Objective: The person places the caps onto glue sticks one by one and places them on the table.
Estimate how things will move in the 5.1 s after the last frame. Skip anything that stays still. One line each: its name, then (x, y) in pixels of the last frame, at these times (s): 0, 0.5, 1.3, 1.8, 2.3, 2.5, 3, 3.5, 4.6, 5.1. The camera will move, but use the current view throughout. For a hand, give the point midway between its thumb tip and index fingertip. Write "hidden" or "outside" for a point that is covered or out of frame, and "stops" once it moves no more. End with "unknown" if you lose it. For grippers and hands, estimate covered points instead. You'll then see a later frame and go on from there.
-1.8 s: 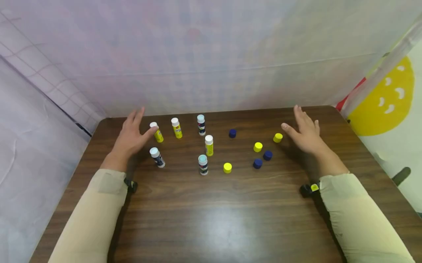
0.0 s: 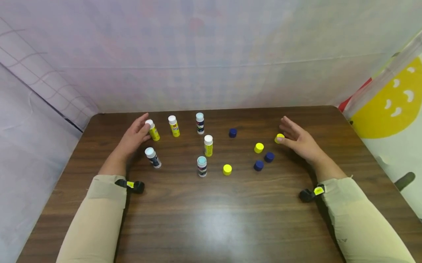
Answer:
yellow cap: (280, 138) (280, 138) (280, 138) (280, 139) (279, 138) (279, 138) (280, 137) (277, 136) (268, 137) (263, 136)
left hand: (157, 119) (162, 125) (163, 128) (163, 129) (162, 128) (162, 127) (161, 127) (159, 127) (162, 126) (166, 126)
right hand: (284, 128) (281, 132) (279, 135) (278, 136) (279, 136) (279, 136) (279, 135) (278, 134) (269, 136) (265, 135)

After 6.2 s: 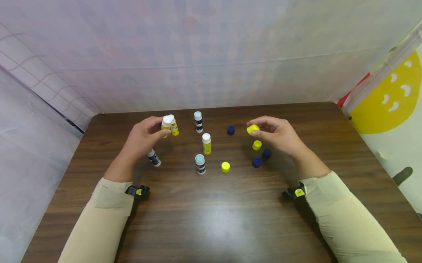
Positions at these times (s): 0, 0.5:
left hand: (176, 126) (185, 125)

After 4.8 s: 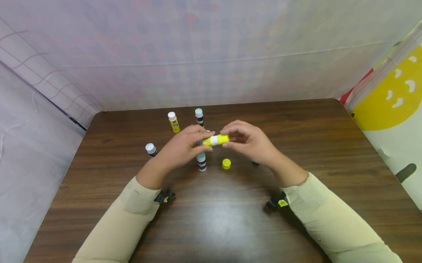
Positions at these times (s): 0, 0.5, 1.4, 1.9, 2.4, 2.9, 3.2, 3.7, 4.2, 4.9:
yellow glue stick: (210, 141) (210, 142) (211, 143) (211, 143) (213, 143) (213, 144) (214, 143) (215, 142) (214, 136) (201, 124)
yellow cap: (224, 139) (224, 140) (223, 141) (222, 142) (223, 141) (224, 141) (225, 141) (227, 140) (226, 134) (212, 121)
left hand: (219, 142) (220, 143) (220, 143) (221, 144) (224, 142) (224, 143) (225, 143) (226, 142) (226, 136) (213, 123)
right hand: (228, 141) (227, 143) (226, 143) (226, 144) (226, 144) (227, 144) (227, 144) (231, 142) (239, 139) (255, 139)

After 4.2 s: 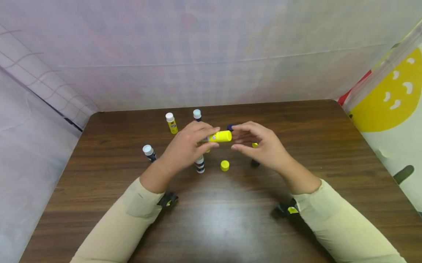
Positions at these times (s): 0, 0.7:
yellow glue stick: (212, 137) (199, 125)
yellow cap: (225, 136) (210, 122)
left hand: (225, 138) (212, 125)
right hand: (238, 140) (253, 141)

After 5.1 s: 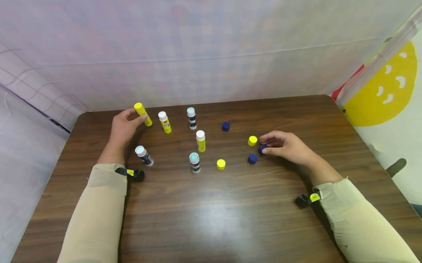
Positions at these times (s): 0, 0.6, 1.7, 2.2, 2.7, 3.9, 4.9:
left hand: (151, 113) (153, 115) (153, 115) (151, 116) (148, 118) (144, 122) (148, 128)

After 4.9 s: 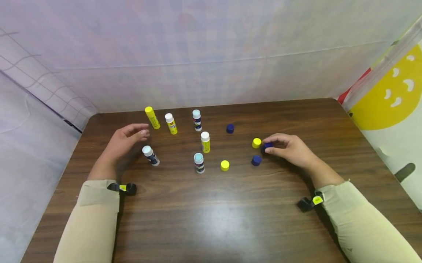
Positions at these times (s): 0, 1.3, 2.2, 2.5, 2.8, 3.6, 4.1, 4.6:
dark blue glue stick: (151, 156) (151, 156) (151, 155) (152, 154) (151, 155) (153, 154) (155, 153) (160, 150)
left hand: (155, 129) (161, 148) (163, 155) (163, 155) (162, 156) (164, 154) (167, 153) (172, 149)

